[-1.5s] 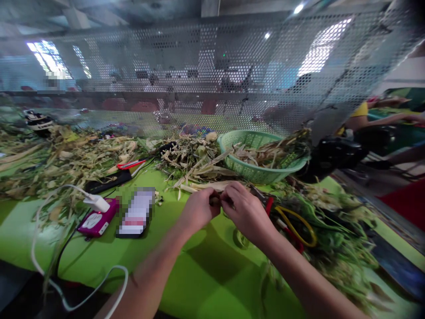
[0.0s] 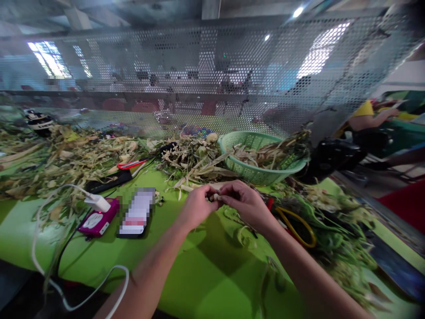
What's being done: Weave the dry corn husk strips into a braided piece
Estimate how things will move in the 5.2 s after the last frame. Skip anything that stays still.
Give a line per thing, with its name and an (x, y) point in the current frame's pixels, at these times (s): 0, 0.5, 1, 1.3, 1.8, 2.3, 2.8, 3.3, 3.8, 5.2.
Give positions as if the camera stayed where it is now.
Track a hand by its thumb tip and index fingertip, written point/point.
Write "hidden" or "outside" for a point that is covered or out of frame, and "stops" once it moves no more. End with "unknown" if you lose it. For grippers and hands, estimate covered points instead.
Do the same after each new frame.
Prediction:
small braided corn husk piece: (214, 197) (216, 199) (216, 201) (221, 192) (223, 196) (220, 206) (219, 207) (219, 209) (219, 205) (213, 202)
left hand: (221, 203)/(219, 197) (222, 205)/(220, 199) (221, 204)/(220, 199) (227, 196)/(223, 193) (225, 198)/(223, 198) (225, 209)/(221, 210) (223, 211)/(220, 210) (222, 211)/(219, 211) (221, 206)/(218, 205) (219, 210)/(220, 199)
right hand: (223, 196)/(223, 196) (225, 198)/(226, 200) (224, 197)/(223, 198) (226, 189)/(228, 191) (226, 193)/(222, 191) (225, 204)/(219, 203) (226, 204)/(219, 205) (223, 206)/(221, 207) (235, 190)/(233, 191) (224, 204)/(225, 207)

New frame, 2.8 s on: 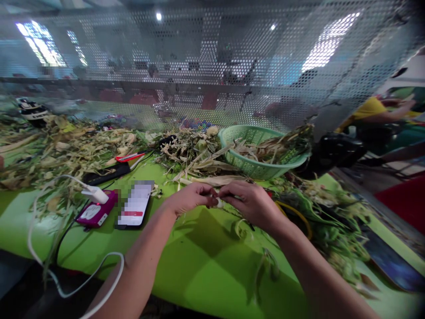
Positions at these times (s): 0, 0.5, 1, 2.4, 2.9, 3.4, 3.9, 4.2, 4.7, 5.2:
small braided corn husk piece: (218, 200) (218, 202) (218, 198) (212, 195) (214, 196) (213, 193) (216, 192) stops
left hand: (222, 203)/(219, 203) (221, 204)/(218, 204) (220, 199)/(217, 198) (218, 203)/(219, 192) (217, 203)/(217, 194) (217, 202)/(215, 190) (217, 194)/(216, 189) (218, 191)/(217, 189) (221, 191)/(218, 190) (214, 191)/(215, 189)
right hand: (225, 197)/(218, 198) (222, 199)/(220, 200) (234, 184)/(233, 185) (223, 197)/(224, 200) (224, 198)/(222, 198) (220, 193)/(220, 195) (225, 191)/(225, 195) (224, 190)/(225, 194) (223, 190)/(225, 196) (221, 190)/(220, 191)

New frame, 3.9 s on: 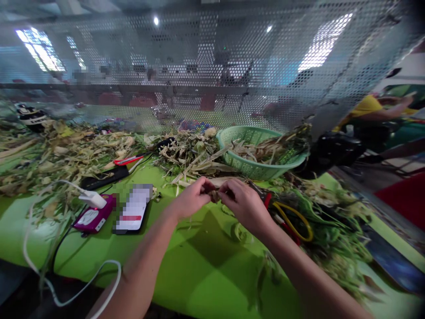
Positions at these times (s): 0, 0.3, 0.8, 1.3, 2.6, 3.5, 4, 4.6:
small braided corn husk piece: (214, 194) (215, 194) (215, 196) (215, 194) hidden hidden (220, 188) (227, 192)
left hand: (215, 197)/(215, 191) (216, 193)/(216, 191) (219, 193)/(216, 192) (213, 194)/(214, 192) (217, 201)/(223, 197) unknown
right hand: (223, 193)/(224, 197) (223, 192)/(223, 196) (222, 193)/(223, 198) (219, 192)/(219, 193) (177, 203)/(175, 199) (150, 206)/(149, 204) (242, 186)/(242, 179) (236, 191)/(234, 189)

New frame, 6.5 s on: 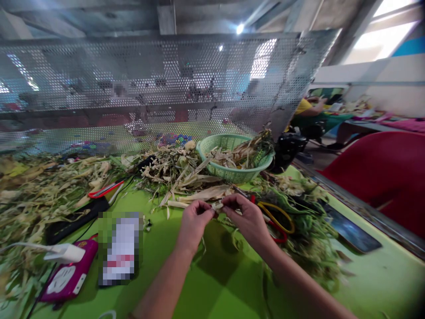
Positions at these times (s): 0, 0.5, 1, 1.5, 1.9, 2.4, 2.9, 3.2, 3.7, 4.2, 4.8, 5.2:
small braided corn husk piece: (218, 207) (215, 208) (217, 207) (217, 207) (217, 207) (220, 210) (225, 220) (227, 219) (222, 212) (217, 211) (218, 209) (214, 210)
left hand: (215, 210)/(211, 209) (213, 213)/(210, 213) (217, 207)/(212, 207) (216, 214)/(214, 213) (220, 208)/(217, 207) (221, 213)/(219, 212) (222, 224)/(222, 222) (226, 224)/(225, 219) (225, 214)/(225, 219) (217, 209)/(216, 214) (215, 208)/(212, 209) (213, 211)/(211, 211)
right hand: (223, 207)/(223, 204) (221, 208)/(220, 201) (222, 208)/(222, 200) (224, 206)/(222, 199) (223, 206)/(221, 200) (227, 201)/(222, 202) (225, 206)/(228, 212) (226, 203)/(229, 208) (226, 202)/(224, 203) (225, 205)/(227, 209) (222, 209)/(220, 200) (217, 212)/(215, 204)

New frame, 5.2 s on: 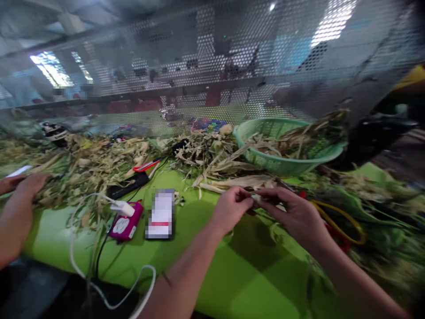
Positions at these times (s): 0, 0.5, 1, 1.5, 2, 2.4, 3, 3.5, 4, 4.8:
small braided corn husk piece: (256, 199) (252, 203) (259, 205) (257, 203) (266, 206) (269, 207) (262, 198) (260, 198) (254, 194) (257, 193)
left hand: (255, 200)/(251, 199) (256, 200)/(251, 202) (256, 205)/(249, 205) (263, 201)/(267, 207) (269, 207)/(276, 213) (275, 208)/(272, 217) (263, 200)/(264, 201) (260, 198)/(263, 199) (254, 194)/(257, 199) (254, 197)/(260, 195)
right hand: (260, 201)/(257, 193) (254, 206)/(252, 196) (258, 202)/(260, 200) (261, 204)/(259, 193) (271, 198)/(270, 187) (274, 195)/(276, 187) (272, 195)/(276, 200) (273, 195)/(271, 193) (267, 201)/(270, 192) (263, 201)/(265, 200)

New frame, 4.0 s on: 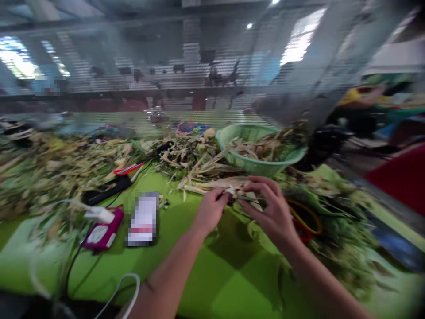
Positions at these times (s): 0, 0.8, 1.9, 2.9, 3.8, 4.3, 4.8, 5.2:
small braided corn husk piece: (232, 193) (234, 192) (236, 195) (236, 196) (234, 198) (235, 199) stops
left hand: (231, 193)/(235, 197) (232, 195)/(237, 193) (232, 190)/(238, 196) (236, 194)/(234, 197) (238, 196)/(235, 200) (235, 196)/(231, 200) (238, 200)/(233, 199) (238, 200)/(231, 199)
right hand: (243, 198)/(245, 191) (239, 199)/(241, 198) (244, 198)/(246, 197) stops

